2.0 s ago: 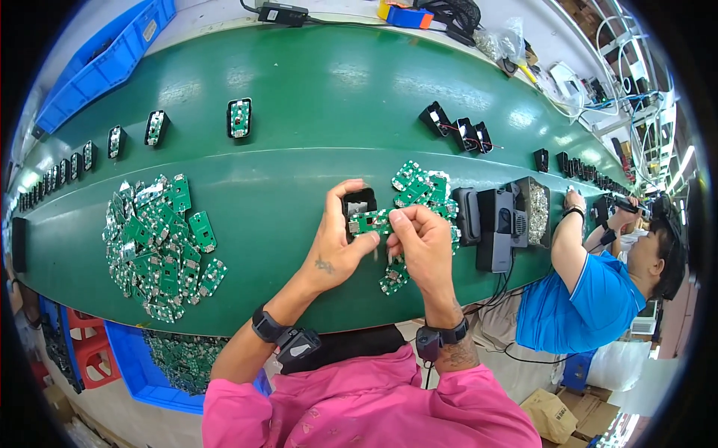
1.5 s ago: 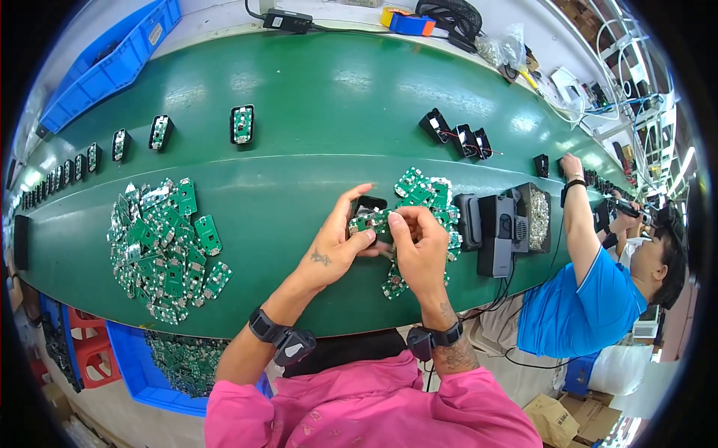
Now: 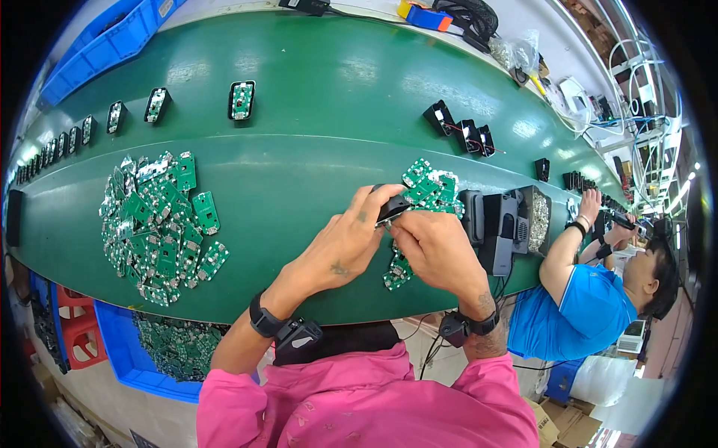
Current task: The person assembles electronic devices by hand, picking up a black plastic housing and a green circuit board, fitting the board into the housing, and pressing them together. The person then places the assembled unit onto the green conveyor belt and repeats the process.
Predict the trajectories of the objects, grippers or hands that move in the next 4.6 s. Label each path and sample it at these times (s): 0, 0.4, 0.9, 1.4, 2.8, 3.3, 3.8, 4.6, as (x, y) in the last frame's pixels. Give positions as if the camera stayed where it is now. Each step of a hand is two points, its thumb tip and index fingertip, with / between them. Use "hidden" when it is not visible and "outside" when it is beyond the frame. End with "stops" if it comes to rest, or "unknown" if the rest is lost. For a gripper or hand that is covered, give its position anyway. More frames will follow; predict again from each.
black plastic housing: (392, 206) (380, 196) (386, 205) (376, 207) (370, 205) (364, 209) (334, 187) (267, 106)
green circuit board: (389, 221) (381, 212) (389, 221) (391, 227) (371, 206) (364, 209) (334, 187) (267, 105)
black plastic housing: (440, 119) (440, 119) (440, 119) (440, 119) (440, 119) (440, 119) (440, 119) (418, 114)
left hand: (375, 232)/(394, 185) (370, 220)/(378, 176) (386, 231)/(386, 180) (382, 223)/(392, 185) (367, 201)/(377, 174) (358, 194)/(367, 179) (325, 171)/(328, 156) (333, 164)/(337, 176)
right hand: (397, 233)/(400, 233) (389, 223)/(394, 220) (399, 208)/(399, 208) (401, 205)/(403, 227) (382, 202)/(394, 221) (370, 203)/(372, 168) (345, 176)/(341, 154) (413, 109)/(429, 94)

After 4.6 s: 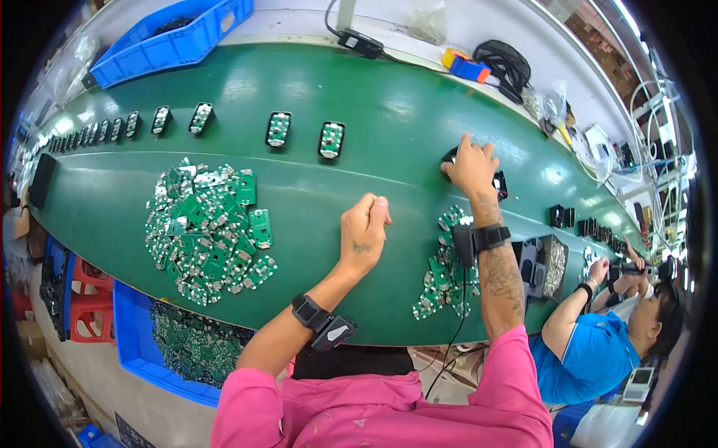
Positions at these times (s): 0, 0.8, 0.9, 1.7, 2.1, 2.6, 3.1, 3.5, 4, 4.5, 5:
black plastic housing: (452, 162) (413, 235) (413, 236) (434, 247) (437, 250) (442, 256) (444, 245) (438, 242) (430, 231) (433, 236) (437, 240)
green circuit board: (426, 306) (411, 326) (409, 328) (457, 271) (442, 271) (435, 272) (423, 258) (420, 250) (420, 241) (420, 251) (421, 254)
left hand: (378, 201)/(379, 212) (412, 251)/(414, 239) (413, 252)/(415, 242) (424, 267)/(416, 262) (429, 277)/(421, 271) (427, 287)/(427, 242) (424, 269)/(419, 222) (422, 259)/(421, 227) (409, 248)/(411, 208) (410, 260)/(423, 219) (408, 262)/(431, 225)
right hand: (448, 157)/(463, 144) (395, 355)/(400, 335) (394, 355)/(397, 338) (467, 287)/(463, 277) (450, 277)/(449, 264) (444, 277)/(442, 267) (436, 259)/(435, 245) (428, 254)/(423, 244) (428, 252)/(428, 250) (426, 263)/(425, 265) (423, 265)/(426, 267)

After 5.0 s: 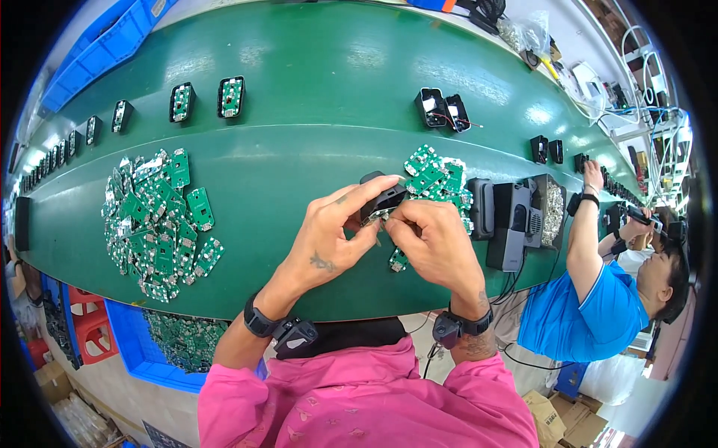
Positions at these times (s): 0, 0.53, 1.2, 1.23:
green circuit board: (381, 214) (379, 203) (383, 228) (382, 227)
left hand: (373, 222)/(395, 175) (376, 216)/(369, 162) (370, 223)/(385, 175) (369, 220)/(383, 173)
right hand: (391, 224)/(396, 226) (395, 200)/(395, 202) (393, 215)/(400, 238) (391, 217)/(399, 236)

